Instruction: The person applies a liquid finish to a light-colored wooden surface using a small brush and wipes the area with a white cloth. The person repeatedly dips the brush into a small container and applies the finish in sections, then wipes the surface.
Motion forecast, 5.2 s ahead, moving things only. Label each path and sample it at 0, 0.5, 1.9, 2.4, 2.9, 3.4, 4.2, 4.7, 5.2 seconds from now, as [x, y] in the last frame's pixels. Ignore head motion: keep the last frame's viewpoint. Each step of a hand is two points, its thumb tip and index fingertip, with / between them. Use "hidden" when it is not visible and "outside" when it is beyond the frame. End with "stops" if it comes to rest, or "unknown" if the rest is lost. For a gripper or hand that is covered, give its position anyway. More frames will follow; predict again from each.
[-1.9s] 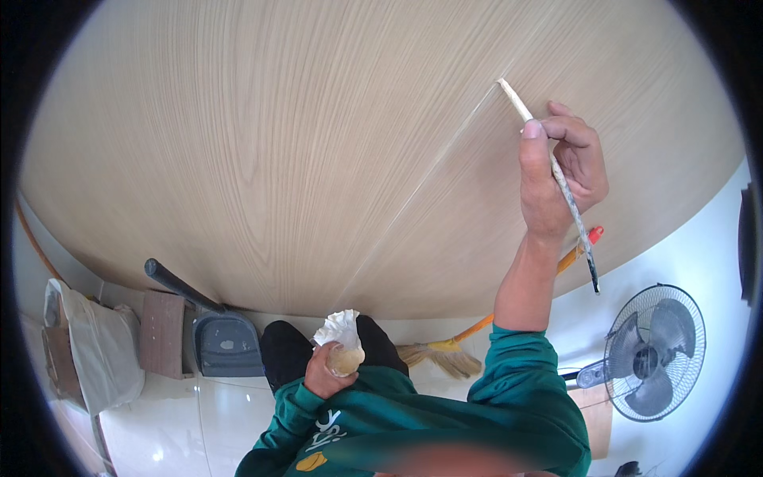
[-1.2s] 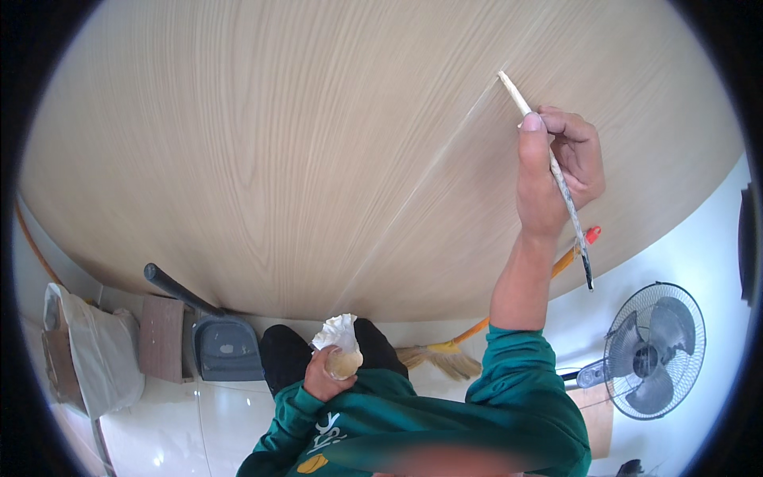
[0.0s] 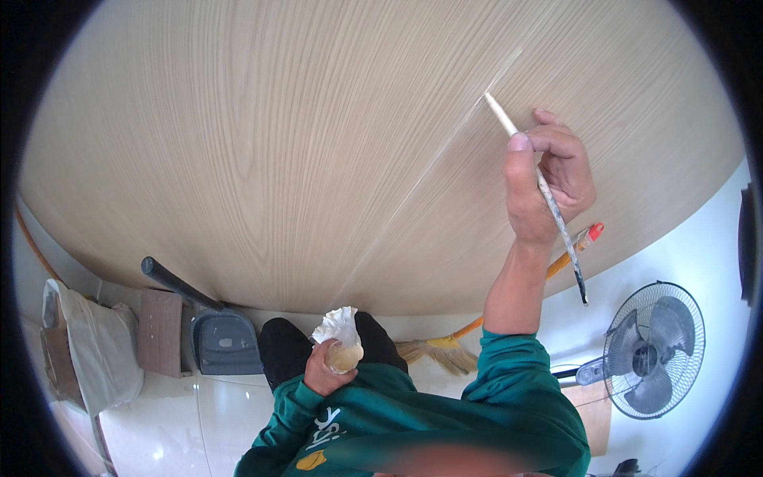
thin paint brush: [547, 193] [546, 184] [539, 202] [557, 136] [517, 179] [511, 159] [451, 288] [408, 339] [433, 312]
small plastic cup of finish: [343, 357] [343, 357] [343, 357] [342, 357] [342, 357] [344, 357] [344, 367] [354, 370] [353, 363]
white cloth: [337, 324] [337, 325] [337, 324] [336, 325] [337, 324] [339, 324] [345, 329] [366, 343] [395, 302]
left hand: [354, 372]/[337, 341] [355, 372]/[337, 342] [355, 371]/[337, 342] [354, 371]/[336, 343] [354, 373]/[336, 344] [357, 373]/[337, 344] [358, 383]/[339, 350] [364, 393]/[358, 354] [365, 383]/[353, 345]
right hand: [510, 135]/[523, 140] [515, 128]/[527, 134] [483, 174]/[530, 144] [472, 115]/[605, 92] [429, 152]/[561, 128] [418, 158]/[545, 119] [406, 293]/[465, 267] [404, 334]/[356, 330] [402, 316]/[395, 293]

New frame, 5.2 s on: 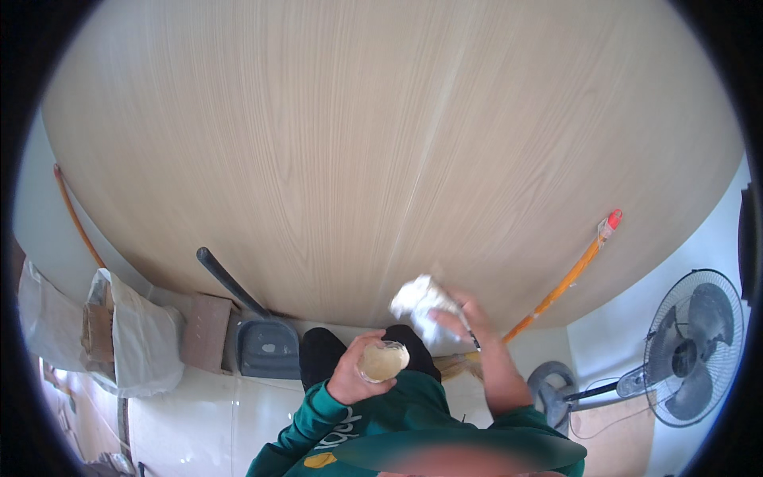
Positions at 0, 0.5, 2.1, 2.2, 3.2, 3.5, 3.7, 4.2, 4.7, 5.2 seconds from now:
thin paint brush: [460, 314] [476, 100] [480, 148] [508, 113] [522, 113] [439, 331] [434, 336] [408, 351] [454, 339] [441, 352]
small plastic cup of finish: [383, 361] [384, 364] [378, 373] [379, 372] [379, 363] [368, 369] [379, 381] [385, 394] [393, 368] [395, 373]
white cloth: [423, 304] [549, 65] [489, 94] [503, 66] [515, 89] [402, 335] [394, 335] [372, 356] [366, 331] [365, 333]
left hand: [393, 382]/[383, 344] [397, 382]/[383, 348] [391, 387]/[375, 357] [392, 388]/[376, 358] [392, 380]/[372, 342] [383, 390]/[370, 349] [387, 399]/[383, 364] [399, 410]/[383, 380] [406, 384]/[381, 350] [406, 386]/[383, 351]
right hand: [430, 317]/[425, 297] [483, 80]/[461, 48] [468, 145]/[442, 109] [498, 103]/[478, 62] [488, 139]/[486, 116] [411, 338]/[416, 323] [405, 343]/[415, 326] [389, 349]/[389, 331] [436, 339]/[433, 341] [412, 359]/[416, 357]

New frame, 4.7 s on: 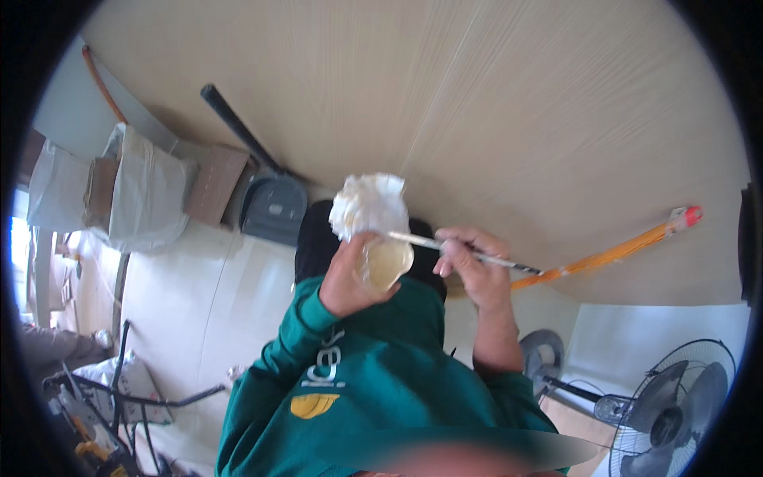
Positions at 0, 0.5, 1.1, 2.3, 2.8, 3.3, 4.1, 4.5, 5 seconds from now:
thin paint brush: [467, 253] [446, 263] [437, 261] [459, 256] [469, 243] [489, 231] [512, 165] [496, 160] [490, 159]
small plastic cup of finish: [385, 262] [384, 269] [380, 269] [371, 260] [370, 256] [372, 253] [368, 264] stops
white cloth: [368, 206] [366, 208] [363, 211] [354, 210] [357, 210] [358, 211] [356, 218] stops
left hand: [393, 287]/[378, 236] [392, 289]/[379, 237] [387, 289]/[376, 239] [378, 282]/[362, 237] [383, 278]/[364, 239] [385, 274]/[366, 235] [374, 288]/[363, 242] unknown
right hand: [445, 243]/[440, 244] [408, 258]/[414, 257] [398, 253]/[403, 255] [432, 250]/[430, 252] [442, 238]/[436, 244] [468, 218]/[458, 232] [486, 122]/[493, 124] [473, 124]/[481, 124] [471, 122]/[476, 123]

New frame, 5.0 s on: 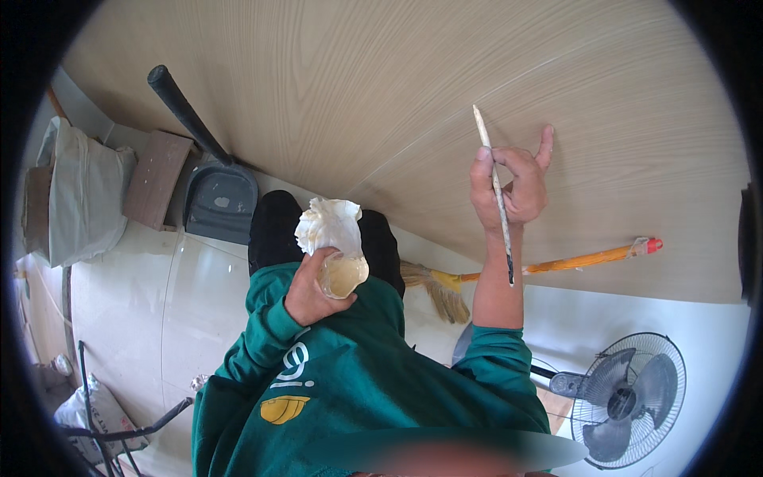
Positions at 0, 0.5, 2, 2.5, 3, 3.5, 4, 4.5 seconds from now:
thin paint brush: [498, 193] [493, 193] [497, 187] [491, 189] [476, 196] [465, 196] [460, 198] [460, 201]
right hand: [482, 148]/[491, 154] [477, 147]/[486, 152] [481, 142]/[492, 148] [476, 144]/[485, 150] [463, 151]/[470, 155] [456, 153]/[460, 157] [448, 158]/[456, 161] [446, 160]/[452, 164]

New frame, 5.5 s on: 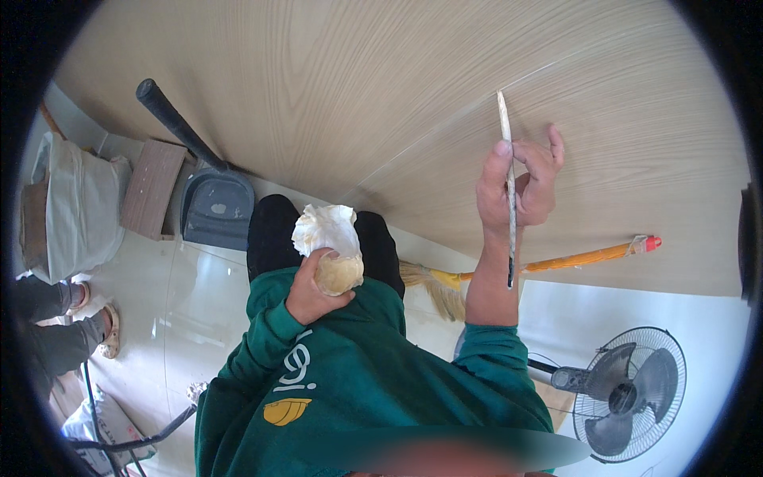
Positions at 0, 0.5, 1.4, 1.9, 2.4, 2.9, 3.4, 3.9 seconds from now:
thin paint brush: [511, 188] [484, 192] [457, 206] [522, 192] [418, 245] [432, 264] [421, 269] [415, 276]
small plastic cup of finish: [339, 273] [338, 273] [338, 275] [336, 275] [341, 265] [354, 286] [361, 283] [357, 281]
white cloth: [325, 230] [326, 230] [324, 231] [323, 230] [303, 221] [318, 234] [335, 226] [332, 228]
left hand: [348, 296]/[333, 252] [347, 296]/[333, 252] [347, 296]/[332, 255] [348, 299]/[333, 253] [362, 283]/[332, 242] [365, 304]/[340, 261] [370, 298]/[354, 256] [368, 297]/[349, 255]
right hand: [493, 142]/[507, 147] [473, 147]/[486, 148] [445, 169]/[455, 167] [504, 146]/[521, 143] [395, 247]/[391, 247] [389, 272]/[391, 269] [381, 272]/[386, 269] [374, 277]/[379, 274]

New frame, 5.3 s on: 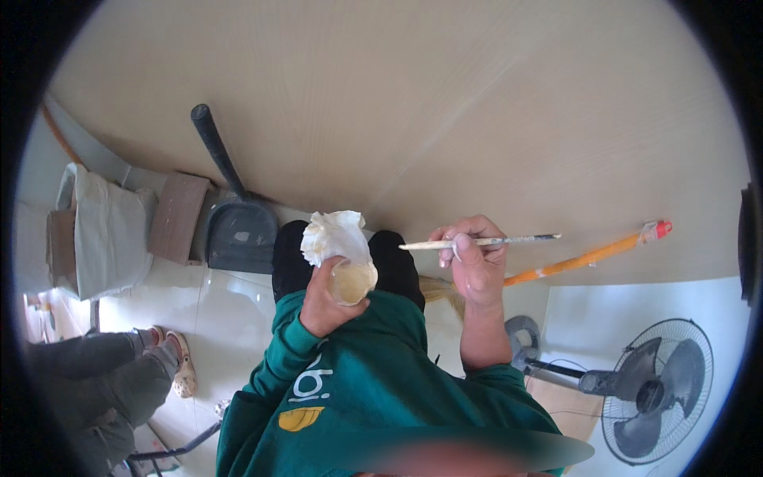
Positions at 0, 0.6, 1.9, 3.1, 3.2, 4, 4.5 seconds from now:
thin paint brush: [480, 242] [441, 267] [538, 169] [531, 168] [527, 171] [509, 179] [537, 153]
right hand: [445, 241]/[444, 239] [406, 270]/[410, 270] [502, 121]/[522, 120] [499, 121]/[516, 120] [495, 122]/[510, 119] [476, 134]/[486, 132] [506, 103]/[524, 99]

